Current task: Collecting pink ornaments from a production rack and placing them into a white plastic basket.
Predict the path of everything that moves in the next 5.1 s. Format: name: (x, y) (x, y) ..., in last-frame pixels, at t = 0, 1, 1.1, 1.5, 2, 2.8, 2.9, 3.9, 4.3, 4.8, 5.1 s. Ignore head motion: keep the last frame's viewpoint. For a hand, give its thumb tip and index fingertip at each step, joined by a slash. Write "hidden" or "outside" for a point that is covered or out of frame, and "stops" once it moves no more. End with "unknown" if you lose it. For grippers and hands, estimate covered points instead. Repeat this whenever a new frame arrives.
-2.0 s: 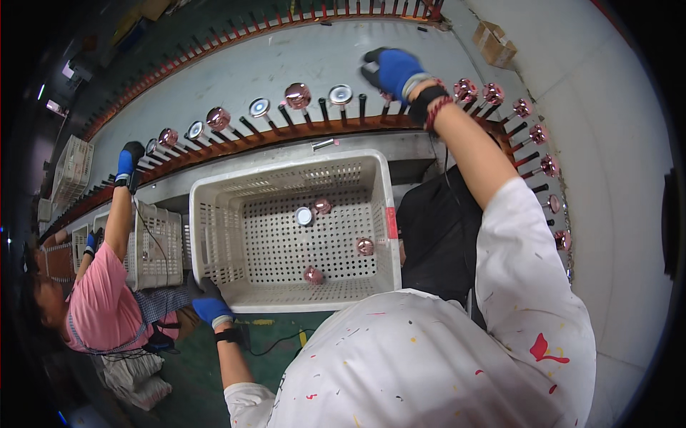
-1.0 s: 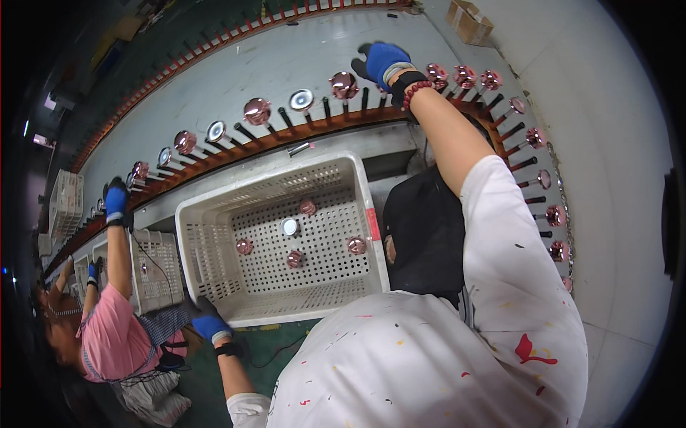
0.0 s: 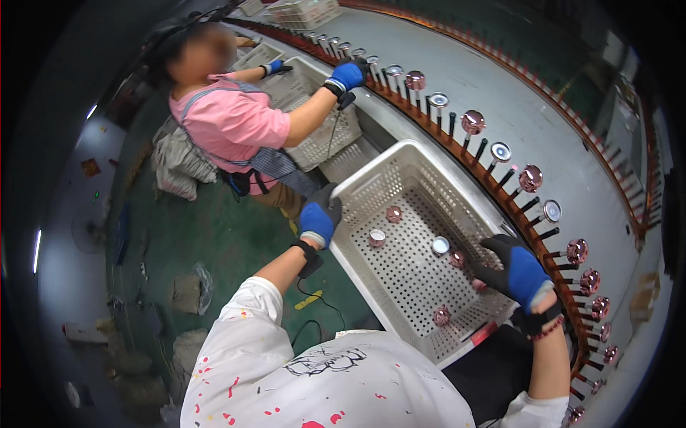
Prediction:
pink metallic ornament: (479, 284) (469, 262) stops
pink metallic ornament: hidden hidden hidden hidden hidden (504, 231) (470, 245) (485, 284) stops
pink metallic ornament: hidden hidden hidden hidden hidden hidden hidden (602, 294) (602, 294) (551, 277) (509, 264)
left hand: (337, 199)/(336, 186) (351, 216)/(347, 210) (354, 205)/(351, 197) (362, 192)/(363, 179) (350, 198)/(351, 185) (367, 193)/(367, 181) (363, 194)/(362, 182) (354, 194)/(354, 180) stops
right hand: (498, 258)/(500, 239) (572, 259)/(571, 253) (603, 247)/(603, 239) (622, 253)/(626, 241) (534, 233)/(538, 227) (532, 216)/(521, 193) (514, 237)/(506, 219) (580, 232)/(585, 232) (531, 245)/(539, 240) (581, 257)/(585, 262) (529, 241)/(535, 241)

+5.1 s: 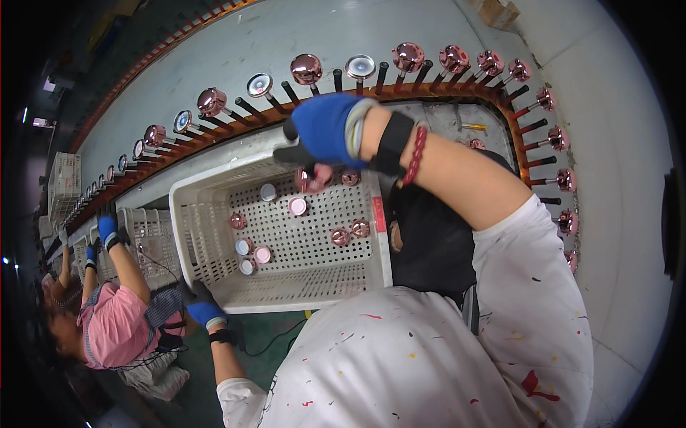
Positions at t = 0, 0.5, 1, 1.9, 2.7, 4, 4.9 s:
pink metallic ornament: (311, 178) (318, 265) stops
left hand: (195, 283)/(185, 274) (194, 278)/(185, 269) (195, 282)/(185, 273) (193, 299)/(183, 293) (199, 255)/(190, 249) (191, 248)/(186, 236) (187, 241)/(188, 244)
right hand: (295, 142)/(305, 129) (397, 63)/(405, 59) (358, 31)/(369, 24) (408, 26)/(411, 22) (363, 63)/(373, 62) (300, 85)/(305, 80) (308, 79)/(317, 71)

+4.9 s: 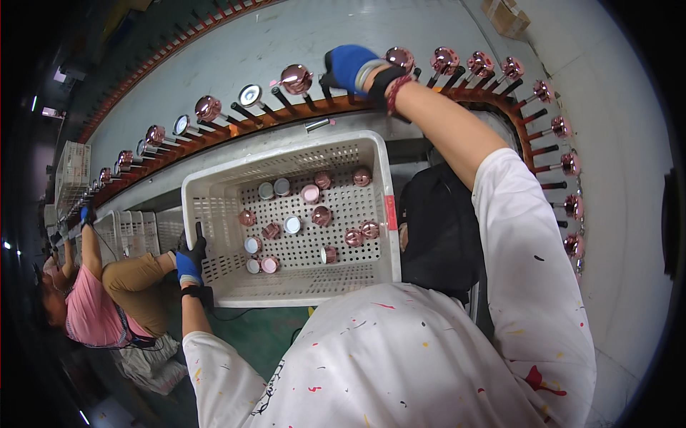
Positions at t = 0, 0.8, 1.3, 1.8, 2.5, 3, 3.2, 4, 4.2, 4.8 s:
left hand: (201, 235)/(201, 238) (204, 241)/(202, 239) (202, 240)/(200, 234) (205, 237)/(203, 234) (207, 240)/(204, 234) (202, 241)/(200, 233) (211, 241)/(209, 235) (204, 256)/(199, 256) (210, 259)/(206, 258) (216, 245)/(210, 254)
right hand: (326, 79)/(335, 72) (324, 140)/(322, 132) (382, 54)/(388, 52) (333, 67)/(340, 64) (340, 128)/(344, 124) (409, 54)/(412, 55) (370, 94)/(377, 90) (401, 78)/(410, 80) (394, 90)/(400, 87) (317, 247)/(307, 230)

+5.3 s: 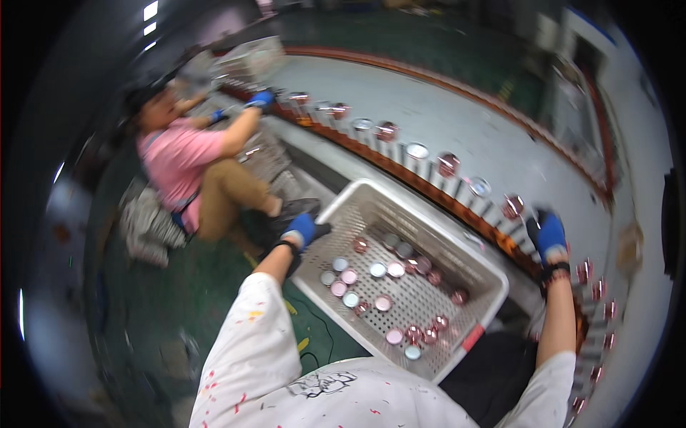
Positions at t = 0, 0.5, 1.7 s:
left hand: (328, 226)/(321, 214) (346, 235)/(338, 228) (348, 221)/(351, 210)
right hand: (532, 219)/(537, 210) (490, 257)/(493, 239) (554, 215)/(557, 218)

